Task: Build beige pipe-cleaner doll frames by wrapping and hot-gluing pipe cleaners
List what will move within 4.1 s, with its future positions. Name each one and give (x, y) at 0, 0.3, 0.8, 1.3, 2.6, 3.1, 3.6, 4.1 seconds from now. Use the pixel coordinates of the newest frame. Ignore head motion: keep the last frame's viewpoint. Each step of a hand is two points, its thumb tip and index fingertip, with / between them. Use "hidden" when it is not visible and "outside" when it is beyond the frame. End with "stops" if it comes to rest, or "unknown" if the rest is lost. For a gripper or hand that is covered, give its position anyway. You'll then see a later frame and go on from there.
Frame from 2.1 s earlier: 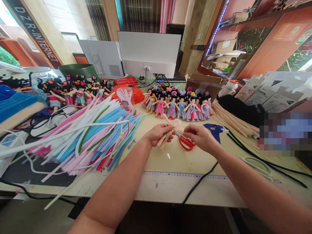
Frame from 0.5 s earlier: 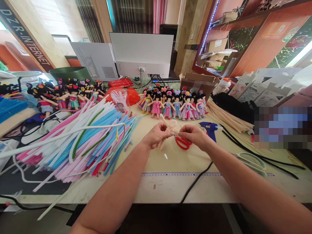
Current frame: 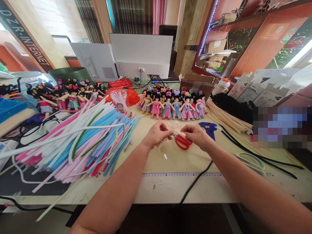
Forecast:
beige pipe-cleaner doll frame: (172, 131) (172, 131) (171, 130) (170, 127) (165, 120) (162, 124) (164, 124) (163, 126)
blue hot glue gun: (210, 127) (210, 127) (210, 127) (210, 127) hidden (199, 115) (191, 123) (187, 127)
left hand: (175, 132)/(165, 129) (176, 133)/(170, 130) (171, 132)/(168, 131) (175, 125)/(167, 129) (169, 119)/(160, 124) (165, 120)/(160, 125) (163, 121)/(162, 125) (164, 125)/(164, 128)

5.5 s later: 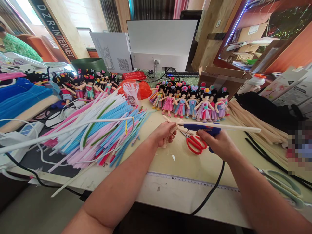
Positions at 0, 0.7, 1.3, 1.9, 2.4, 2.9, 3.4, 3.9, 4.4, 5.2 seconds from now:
blue hot glue gun: (205, 130) (218, 123) (211, 127) (212, 127) (222, 121) (228, 131) stops
right hand: (196, 131)/(201, 138) (208, 126)/(207, 132) (202, 130)/(203, 138) (202, 129)/(205, 138) (212, 124)/(212, 132) unknown

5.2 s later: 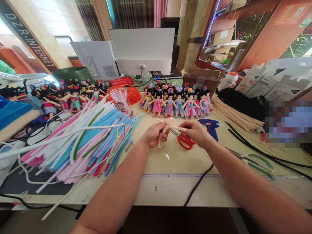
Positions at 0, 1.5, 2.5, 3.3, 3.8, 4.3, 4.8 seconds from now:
beige pipe-cleaner doll frame: (167, 127) (170, 127) (171, 128) (164, 120) (162, 117) (162, 120) (166, 123)
blue hot glue gun: (211, 125) (211, 125) (211, 125) (211, 125) (210, 126) (203, 110) (198, 121)
left hand: (166, 123)/(168, 127) (177, 127)/(167, 128) (176, 130)/(174, 132) (166, 116)/(162, 124) (163, 113)/(162, 122) (161, 116)/(162, 127) (166, 119)/(168, 131)
right hand: (175, 129)/(179, 131) (178, 128)/(180, 131) (177, 130)/(177, 133) (184, 141)/(187, 146) (204, 129)/(211, 133) (196, 116)/(193, 120) (191, 127)/(191, 131)

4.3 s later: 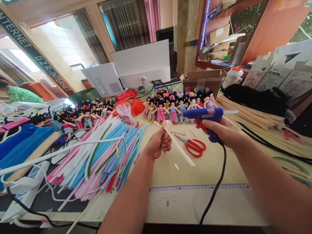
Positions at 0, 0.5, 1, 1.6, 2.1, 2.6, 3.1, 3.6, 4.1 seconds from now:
beige pipe-cleaner doll frame: (165, 129) (170, 132) (171, 132) (171, 131) (171, 131) (171, 131) (171, 131) (169, 131) (169, 131)
blue hot glue gun: (206, 115) (202, 127) (201, 127) (201, 127) (201, 127) (200, 127) (200, 127) (205, 124) (203, 125)
left hand: (165, 124)/(166, 136) (170, 127)/(172, 139) (170, 127)/(174, 139) (172, 126)/(173, 140) (171, 126)/(173, 140) (171, 127)/(174, 140) (170, 127)/(173, 139) (170, 128)/(168, 140) (169, 128)/(168, 141)
right hand: (199, 122)/(197, 125) (195, 134)/(196, 138) (194, 135)/(200, 140) (194, 134)/(198, 139) (194, 134)/(199, 139) (193, 134)/(199, 139) (193, 134)/(197, 139) (198, 130)/(197, 135) (196, 131)/(192, 134)

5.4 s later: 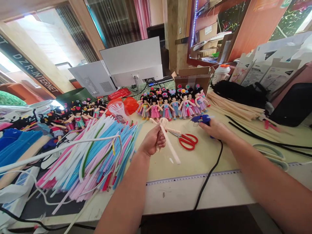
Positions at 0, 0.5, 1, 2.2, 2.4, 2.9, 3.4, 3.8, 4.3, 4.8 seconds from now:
beige pipe-cleaner doll frame: (162, 126) (163, 127) (166, 129) (168, 132) (169, 133) (168, 132) stops
left hand: (161, 121)/(162, 134) (164, 122)/(164, 132) (165, 124)/(167, 133) (170, 130)/(162, 131) (170, 132)/(163, 132) (174, 135)/(165, 132) (173, 131)/(167, 131) (173, 130)/(168, 132) (171, 128)/(168, 133) (172, 126)/(167, 133)
right hand: (198, 123)/(206, 126) (206, 123)/(208, 126) (175, 132)/(178, 135) (178, 130)/(180, 133) (178, 132)/(180, 134) (177, 132)/(178, 135) (176, 132)/(178, 135) stops

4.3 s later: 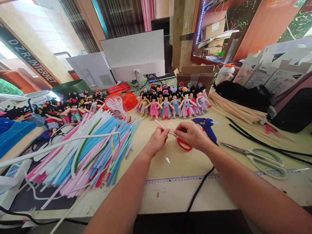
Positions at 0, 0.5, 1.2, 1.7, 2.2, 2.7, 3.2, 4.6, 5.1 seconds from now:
beige pipe-cleaner doll frame: (169, 130) (169, 130) (158, 123) (159, 124) (164, 128) stops
blue hot glue gun: (206, 124) (206, 124) (207, 124) (202, 109) (194, 122) (193, 122) (193, 122) (196, 121) (196, 120)
left hand: (170, 127)/(167, 132) (171, 126)/(166, 132) (159, 119)/(156, 125) (159, 120)/(158, 130) (164, 124)/(161, 136) (166, 124)/(162, 136) (166, 123)/(163, 133) (162, 123)/(160, 135) (162, 124)/(160, 135)
right hand: (174, 131)/(177, 135) (173, 132)/(176, 136) (202, 129)/(204, 126) (199, 110)/(193, 118) (190, 126)/(185, 131) (189, 126)/(182, 129) (188, 127)/(190, 133) (192, 125)/(194, 133) (192, 125)/(194, 132)

